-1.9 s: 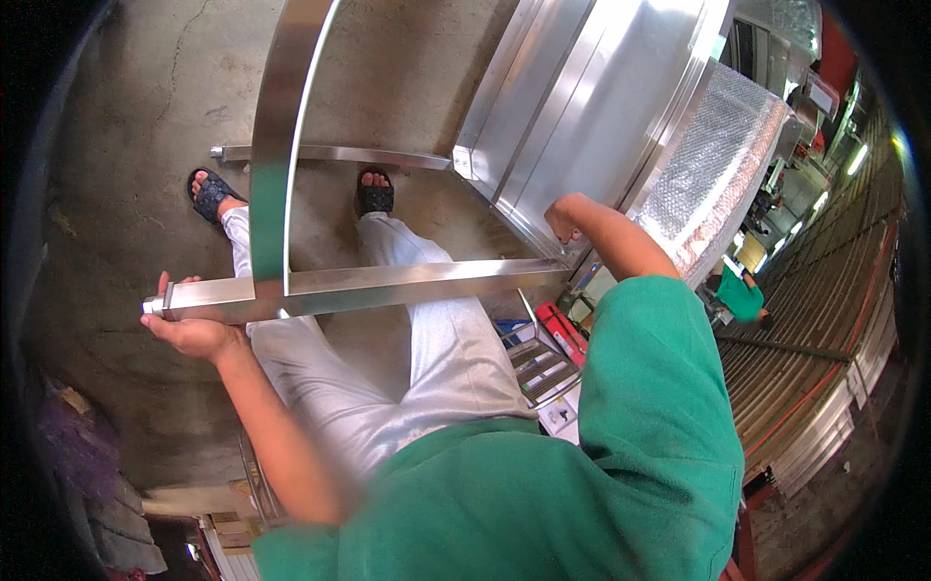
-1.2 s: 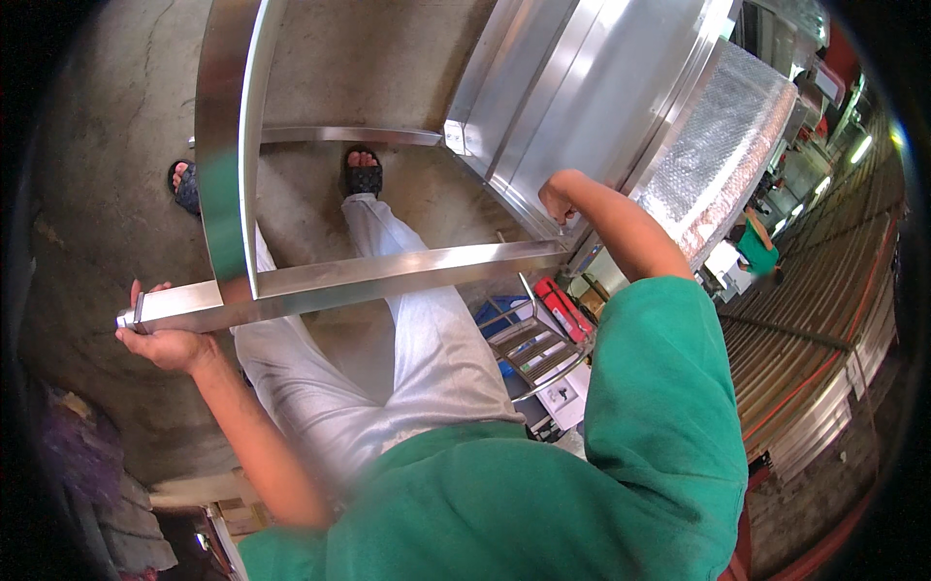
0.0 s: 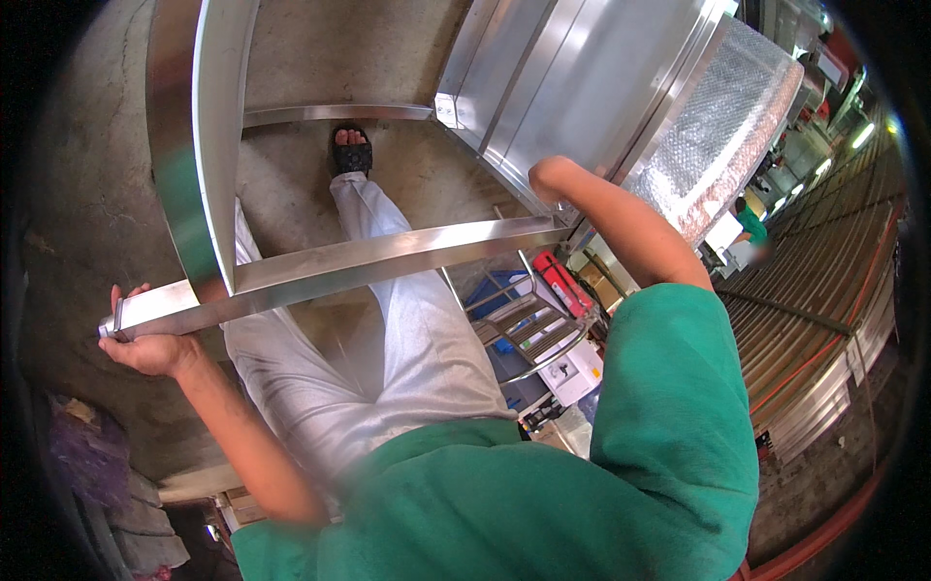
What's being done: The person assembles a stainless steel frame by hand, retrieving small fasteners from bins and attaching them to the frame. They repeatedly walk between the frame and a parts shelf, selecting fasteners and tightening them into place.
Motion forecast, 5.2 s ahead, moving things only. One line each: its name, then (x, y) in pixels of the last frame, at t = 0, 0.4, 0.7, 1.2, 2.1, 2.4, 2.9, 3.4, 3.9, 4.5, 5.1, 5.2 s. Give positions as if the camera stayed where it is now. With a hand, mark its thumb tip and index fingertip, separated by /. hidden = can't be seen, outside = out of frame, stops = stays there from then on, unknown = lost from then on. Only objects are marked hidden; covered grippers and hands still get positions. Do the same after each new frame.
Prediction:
long silver hex key: hidden hidden (505, 148) (520, 149) (526, 166) (547, 191) stops
left hand: (107, 342)/(118, 285) (107, 344)/(117, 286) (105, 344)/(114, 287) (89, 356)/(93, 308) (544, 192)/(524, 196) (549, 197)/(538, 207) (550, 202)/(543, 211) (551, 203)/(546, 212) (558, 201)/(553, 211) (560, 200)/(553, 212) (556, 202)/(545, 212) (556, 203)/(543, 213)
right hand: (554, 197)/(547, 192) (551, 193)/(548, 192) (520, 146)/(515, 149) (527, 130)/(521, 125) (546, 162)/(541, 164) (545, 169)/(537, 166) (543, 162)/(537, 161) (543, 153)/(539, 151) (551, 161)/(543, 157) (543, 158)/(551, 168) (549, 162)/(543, 162) (550, 162)/(543, 161)

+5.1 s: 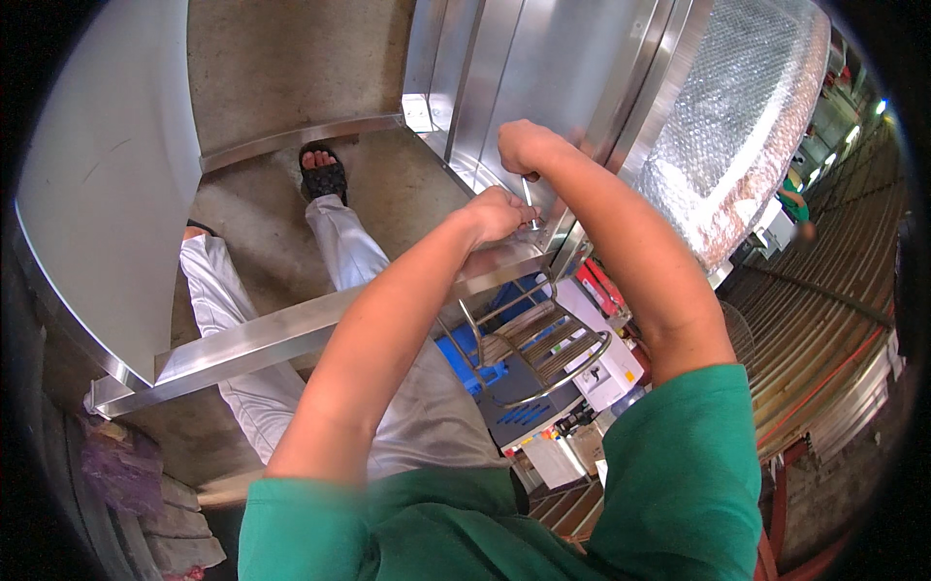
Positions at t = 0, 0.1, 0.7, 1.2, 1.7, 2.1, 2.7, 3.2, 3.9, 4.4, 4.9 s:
long silver hex key: (527, 193) (524, 192) (367, 170) (49, 355) (74, 320) (245, 437) (398, 432) (418, 439) (522, 478) (501, 480) (481, 482)
left hand: (539, 214)/(528, 227) (539, 215)/(525, 228) (385, 233)/(363, 244) (94, 446)/(80, 444) (113, 435)/(107, 409) (160, 499)/(154, 483) (253, 553)/(234, 531) (465, 487)/(459, 465) (558, 417)/(555, 405) (507, 460)/(504, 448) (491, 459)/(487, 448)
right hand: (525, 163)/(521, 163) (526, 163)/(520, 163) (335, 112)/(348, 123) (32, 336)/(35, 324) (54, 290)/(58, 278) (253, 433)/(256, 420) (421, 427)/(414, 424) (429, 442)/(419, 436) (512, 491)/(512, 481) (498, 484)/(497, 478) (482, 484)/(480, 480)

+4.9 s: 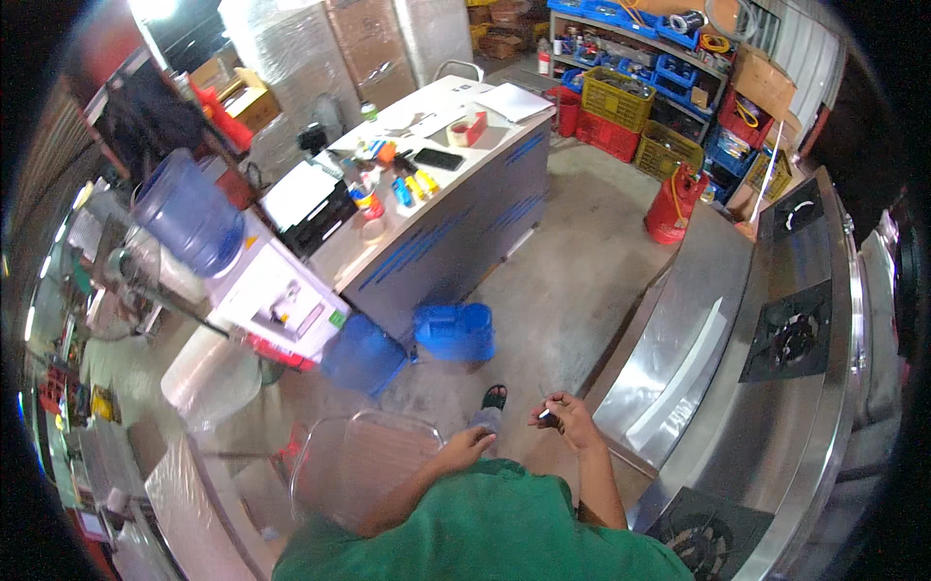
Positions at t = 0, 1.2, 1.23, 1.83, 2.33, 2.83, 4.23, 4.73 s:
long silver hex key: (545, 411) (621, 152) (622, 151) (625, 84) (623, 76) (637, 65) (667, 77) (667, 74)
left hand: (494, 437)/(491, 432) (614, 139)/(618, 147) (616, 138)/(619, 146) (625, 81)/(628, 87) (623, 74)/(625, 79) (638, 62)/(640, 66) (669, 76)/(668, 79) (668, 73)/(667, 75)
right hand: (549, 402)/(546, 401) (629, 161)/(626, 163) (630, 158)/(627, 160) (655, 118)/(652, 122) (651, 91)/(649, 97) (670, 78)/(669, 82) (698, 104)/(698, 107) (691, 103)/(691, 107)

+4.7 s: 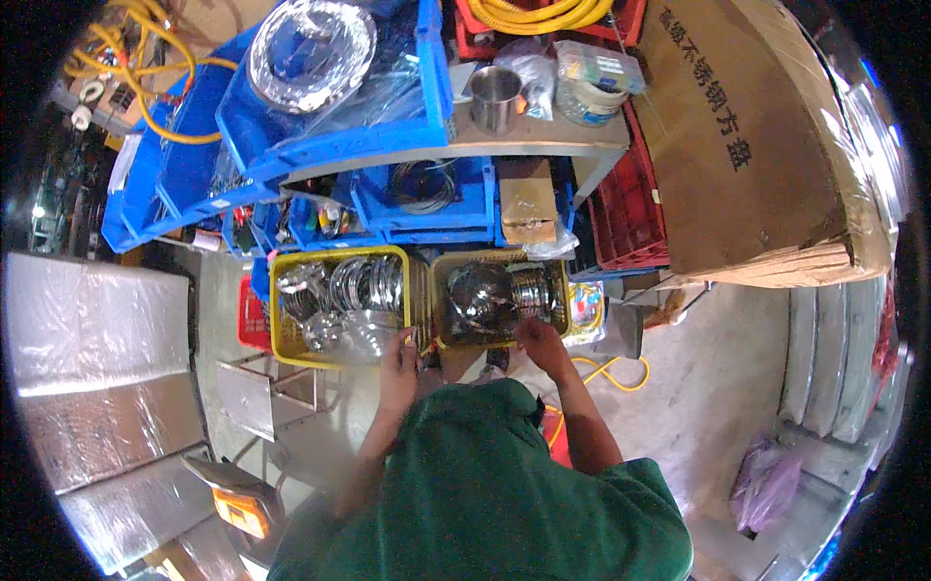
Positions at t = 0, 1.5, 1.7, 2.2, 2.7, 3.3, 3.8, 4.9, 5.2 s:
long silver hex key: (409, 341) (438, 453) (436, 456) (425, 455) (418, 442) (402, 479) hidden hidden hidden
left hand: (412, 347)/(413, 333) (442, 455)/(443, 454) (434, 461)/(438, 458) (426, 456)/(429, 453) (416, 444)/(419, 438) (400, 478)/(404, 474) (379, 501)/(383, 500) (338, 460)/(345, 460) (338, 455)/(345, 455)
right hand: (516, 333)/(518, 332) (455, 400)/(456, 395) (437, 418)/(442, 418) (460, 433)/(467, 430) (468, 392)/(472, 388) (443, 407)/(450, 403) (351, 360)/(357, 358) (311, 217)/(314, 215) (308, 213)/(313, 211)

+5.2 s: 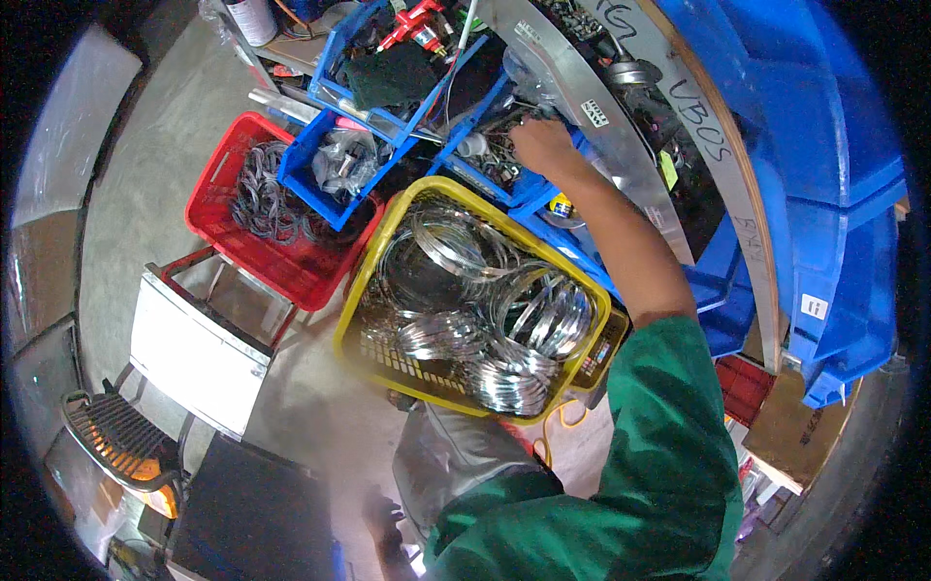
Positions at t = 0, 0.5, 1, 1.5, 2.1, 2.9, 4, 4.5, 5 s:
long silver hex key: hidden hidden hidden hidden hidden hidden (390, 518) (390, 550) outside
silver L-shaped hex key: hidden hidden hidden hidden hidden (521, 153) (399, 534) (405, 562) outside
small thin hex key: hidden hidden (527, 140) (549, 137) hidden hidden hidden hidden hidden
left hand: (378, 493)/(377, 486) (379, 494)/(379, 486) (378, 492)/(378, 484) (378, 489)/(378, 482) (384, 493)/(382, 485) (379, 479)/(377, 469) (397, 520)/(371, 512) (400, 556)/(365, 542) outside
right hand: (521, 141)/(524, 141) (534, 137)/(534, 131) (544, 143)/(539, 139) (557, 135)/(561, 129) (532, 129)/(533, 121) (527, 148)/(518, 147) (398, 540)/(394, 543) (408, 569)/(403, 561) outside

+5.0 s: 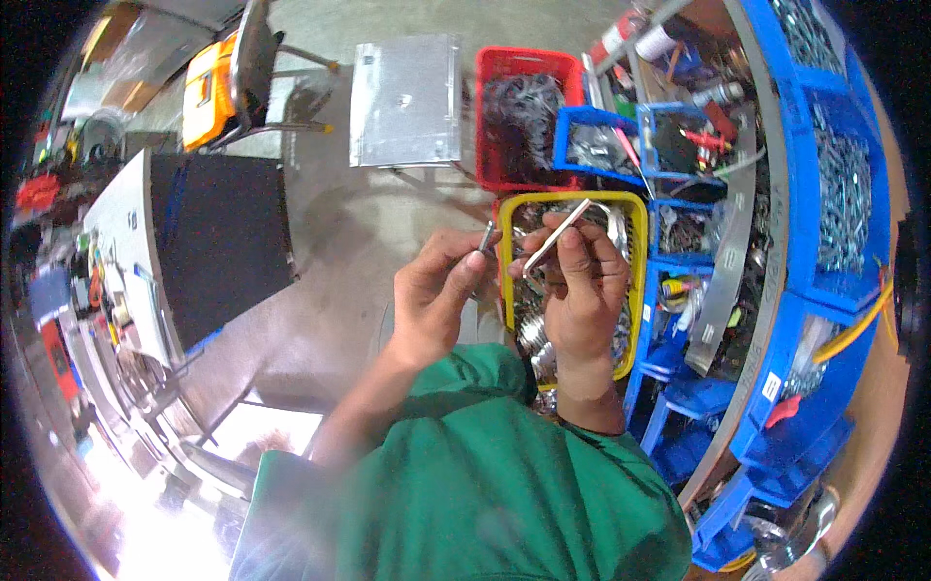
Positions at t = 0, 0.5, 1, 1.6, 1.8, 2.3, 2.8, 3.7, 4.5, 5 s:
long silver hex key: (484, 240) (252, 340) (182, 396) (186, 453) (175, 449) (152, 445) (151, 456) (174, 460) hidden hidden
silver L-shaped hex key: (556, 237) (270, 303) (180, 398) (132, 435) (131, 443) (123, 437) (133, 445) (148, 434) (152, 414) (150, 412)
left hand: (476, 256)/(489, 243) (250, 356)/(261, 343) (183, 404)/(189, 396) (185, 454)/(187, 449) (175, 451)/(177, 447) (152, 447)/(154, 445) (151, 457)/(152, 454) (176, 466)/(177, 461) (181, 468)/(186, 463) (181, 468)/(186, 463)
right hand: (572, 232)/(550, 216) (262, 291)/(255, 286) (174, 396)/(183, 395) (128, 434)/(133, 433) (128, 441)/(131, 442) (122, 435)/(123, 436) (131, 443)/(133, 444) (148, 435)/(148, 433) (151, 415)/(151, 413) (150, 414)/(151, 411)

